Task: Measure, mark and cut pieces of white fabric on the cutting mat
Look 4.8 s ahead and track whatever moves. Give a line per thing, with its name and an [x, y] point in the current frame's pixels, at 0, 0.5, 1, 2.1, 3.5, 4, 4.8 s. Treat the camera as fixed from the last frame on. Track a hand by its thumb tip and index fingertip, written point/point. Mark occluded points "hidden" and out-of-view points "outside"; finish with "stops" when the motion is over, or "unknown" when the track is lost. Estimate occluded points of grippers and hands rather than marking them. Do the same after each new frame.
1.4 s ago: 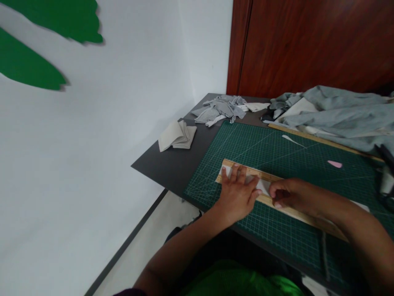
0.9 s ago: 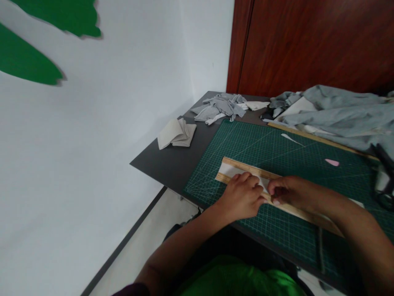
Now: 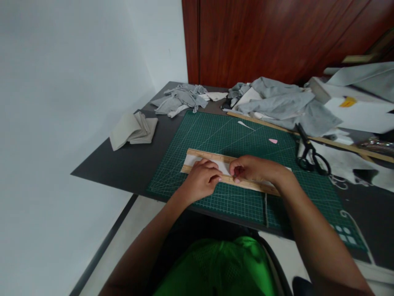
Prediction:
left hand: [220, 178]/[223, 179] [221, 179]/[223, 179] [226, 190]/[223, 184] [217, 176]/[224, 177] [217, 177]/[221, 178] [217, 177]/[221, 178] [217, 181]/[222, 180]
right hand: [237, 182]/[234, 180] [235, 183]/[235, 182] [230, 168]/[233, 166] [232, 163]/[233, 160] [231, 163]/[230, 161] [225, 178]/[227, 178] [225, 182]/[228, 182]

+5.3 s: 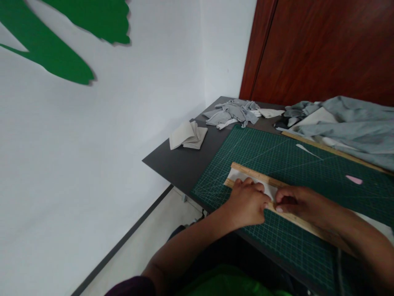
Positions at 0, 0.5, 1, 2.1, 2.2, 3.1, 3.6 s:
left hand: [265, 205]/[268, 206] [277, 213]/[274, 199] [282, 210]/[263, 183] [272, 199]/[262, 183] [272, 199]/[262, 183] [273, 199]/[262, 182] [267, 196]/[266, 197]

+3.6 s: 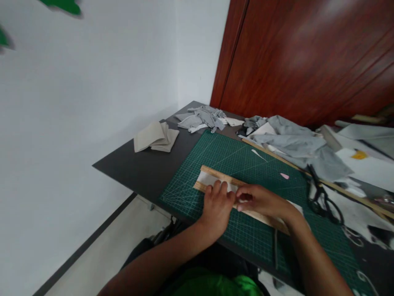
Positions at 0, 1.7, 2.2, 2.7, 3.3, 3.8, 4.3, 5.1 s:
pink tailor's chalk: [285, 175] hidden hidden hidden hidden hidden hidden [255, 183]

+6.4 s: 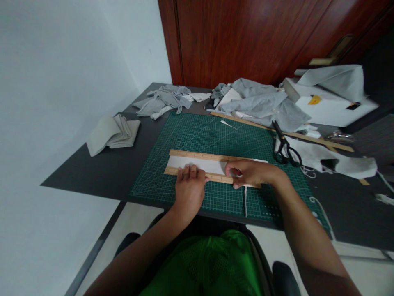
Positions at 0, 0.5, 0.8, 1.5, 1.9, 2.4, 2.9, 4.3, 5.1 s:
right hand: [236, 188]/[230, 178] [237, 186]/[230, 178] [236, 183]/[231, 178] [228, 169]/[229, 172] [225, 178]/[228, 177] [226, 189]/[228, 182] unknown

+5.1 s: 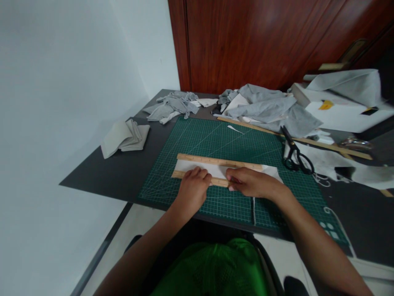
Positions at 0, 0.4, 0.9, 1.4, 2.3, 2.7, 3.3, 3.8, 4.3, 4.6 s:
left hand: [208, 182]/[209, 184] [206, 179]/[210, 180] [207, 177]/[210, 179] [203, 178]/[211, 168] [218, 186]/[213, 185] [218, 187]/[215, 187] [216, 183]/[216, 185] stops
right hand: [230, 187]/[233, 186] [232, 182]/[233, 186] [232, 179]/[235, 185] [232, 177]/[234, 179] [230, 184]/[232, 187] [229, 186]/[232, 188] [234, 179]/[228, 174] [235, 174]/[232, 171] [233, 176]/[233, 176] [234, 175]/[235, 176]

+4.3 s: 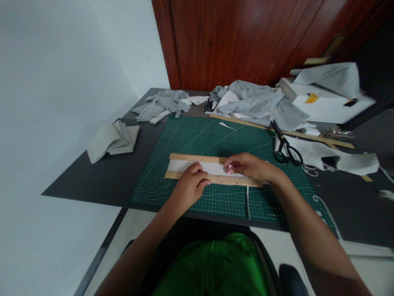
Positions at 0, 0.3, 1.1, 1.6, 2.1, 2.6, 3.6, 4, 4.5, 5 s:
right hand: [226, 173]/[226, 173] [227, 171]/[228, 173] [228, 171]/[226, 173] [228, 175]/[229, 177] [226, 174]/[232, 177] stops

